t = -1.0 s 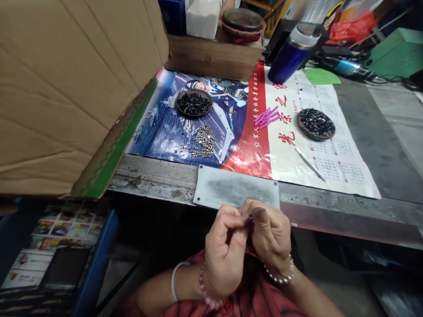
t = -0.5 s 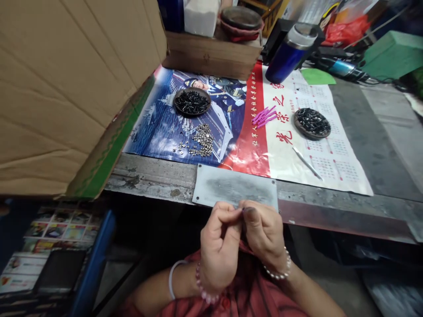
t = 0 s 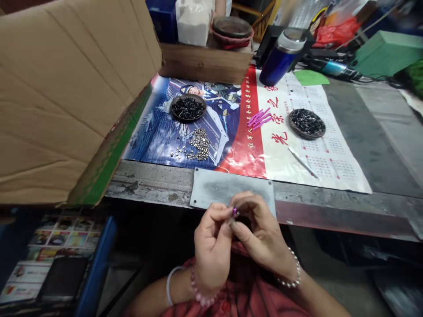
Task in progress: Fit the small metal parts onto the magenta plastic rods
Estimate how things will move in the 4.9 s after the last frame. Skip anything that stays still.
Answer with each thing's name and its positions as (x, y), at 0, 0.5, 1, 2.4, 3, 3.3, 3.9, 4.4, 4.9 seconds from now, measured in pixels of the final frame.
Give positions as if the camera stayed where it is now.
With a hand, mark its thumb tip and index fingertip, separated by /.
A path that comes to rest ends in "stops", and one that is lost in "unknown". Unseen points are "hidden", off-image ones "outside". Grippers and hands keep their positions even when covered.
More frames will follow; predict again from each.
magenta plastic rod: (235, 212) (235, 207) hidden (253, 207) (244, 204) (250, 204) (247, 209) (244, 213) (236, 211)
left hand: (231, 220)/(235, 216) (231, 215)/(227, 212) (238, 214)/(233, 211) (253, 220)/(240, 217) (255, 214)/(240, 204) (255, 214)/(242, 211) (254, 219)/(249, 219) (246, 217)/(242, 214) (240, 214)/(237, 212)
right hand: (233, 218)/(235, 216) (240, 210)/(236, 215) (250, 200)/(244, 215) (271, 214)/(255, 229) (242, 216)/(248, 215) (263, 210)/(252, 224) (250, 212)/(257, 232) (256, 218)/(256, 228) (247, 215)/(238, 210)

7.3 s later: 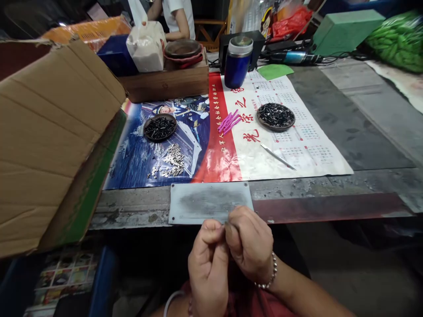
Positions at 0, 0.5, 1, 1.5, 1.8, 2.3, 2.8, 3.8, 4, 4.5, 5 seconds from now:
magenta plastic rod: hidden hidden (183, 211) (201, 217) (213, 221) (237, 229) (234, 232) (227, 237) (227, 235) hidden hidden
left hand: (222, 238)/(228, 240) (220, 241)/(223, 240) (177, 219)/(186, 216) (212, 203)/(224, 206) (224, 204)/(234, 208) (239, 238)/(236, 232) (236, 254)/(247, 244) (224, 243)/(227, 224) (225, 242)/(231, 227) (229, 244)/(237, 238) (227, 250)/(234, 246)
right hand: (230, 223)/(228, 236) (228, 231)/(234, 248) (276, 197)/(278, 198) (291, 228)/(292, 237) (253, 238)/(253, 247) (237, 232)/(238, 241) (242, 236)/(246, 259) (243, 222)/(234, 241) (237, 222)/(232, 239) (236, 230)/(235, 244) (232, 235)/(236, 254)

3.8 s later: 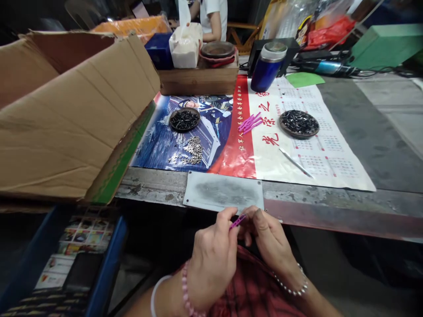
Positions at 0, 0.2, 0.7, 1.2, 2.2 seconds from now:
magenta plastic rod: (237, 222) (236, 220) hidden hidden (236, 233)
left hand: (233, 227)/(239, 209) (234, 226)/(242, 214) (238, 227)/(246, 224) (237, 230)/(242, 229) (227, 239)/(236, 233)
right hand: (254, 210)/(242, 227) (249, 210)/(241, 225) (246, 217)/(244, 229) (242, 219)/(243, 236) (240, 224)/(241, 234)

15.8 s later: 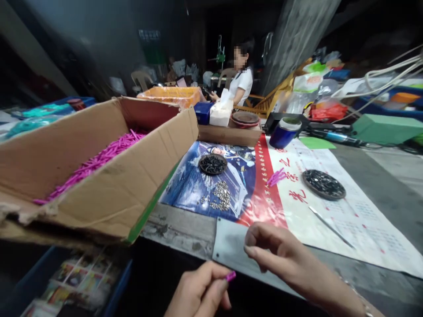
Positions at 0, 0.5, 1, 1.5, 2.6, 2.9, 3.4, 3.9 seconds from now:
magenta plastic rod: (230, 276) outside hidden hidden hidden hidden (274, 313) (281, 315)
left hand: (231, 278)/(238, 292) outside outside outside outside outside (270, 316)/outside (271, 314)/outside
right hand: (243, 243)/(252, 254) (297, 311)/outside outside outside (280, 316)/outside (281, 316)/outside (282, 309)/outside outside

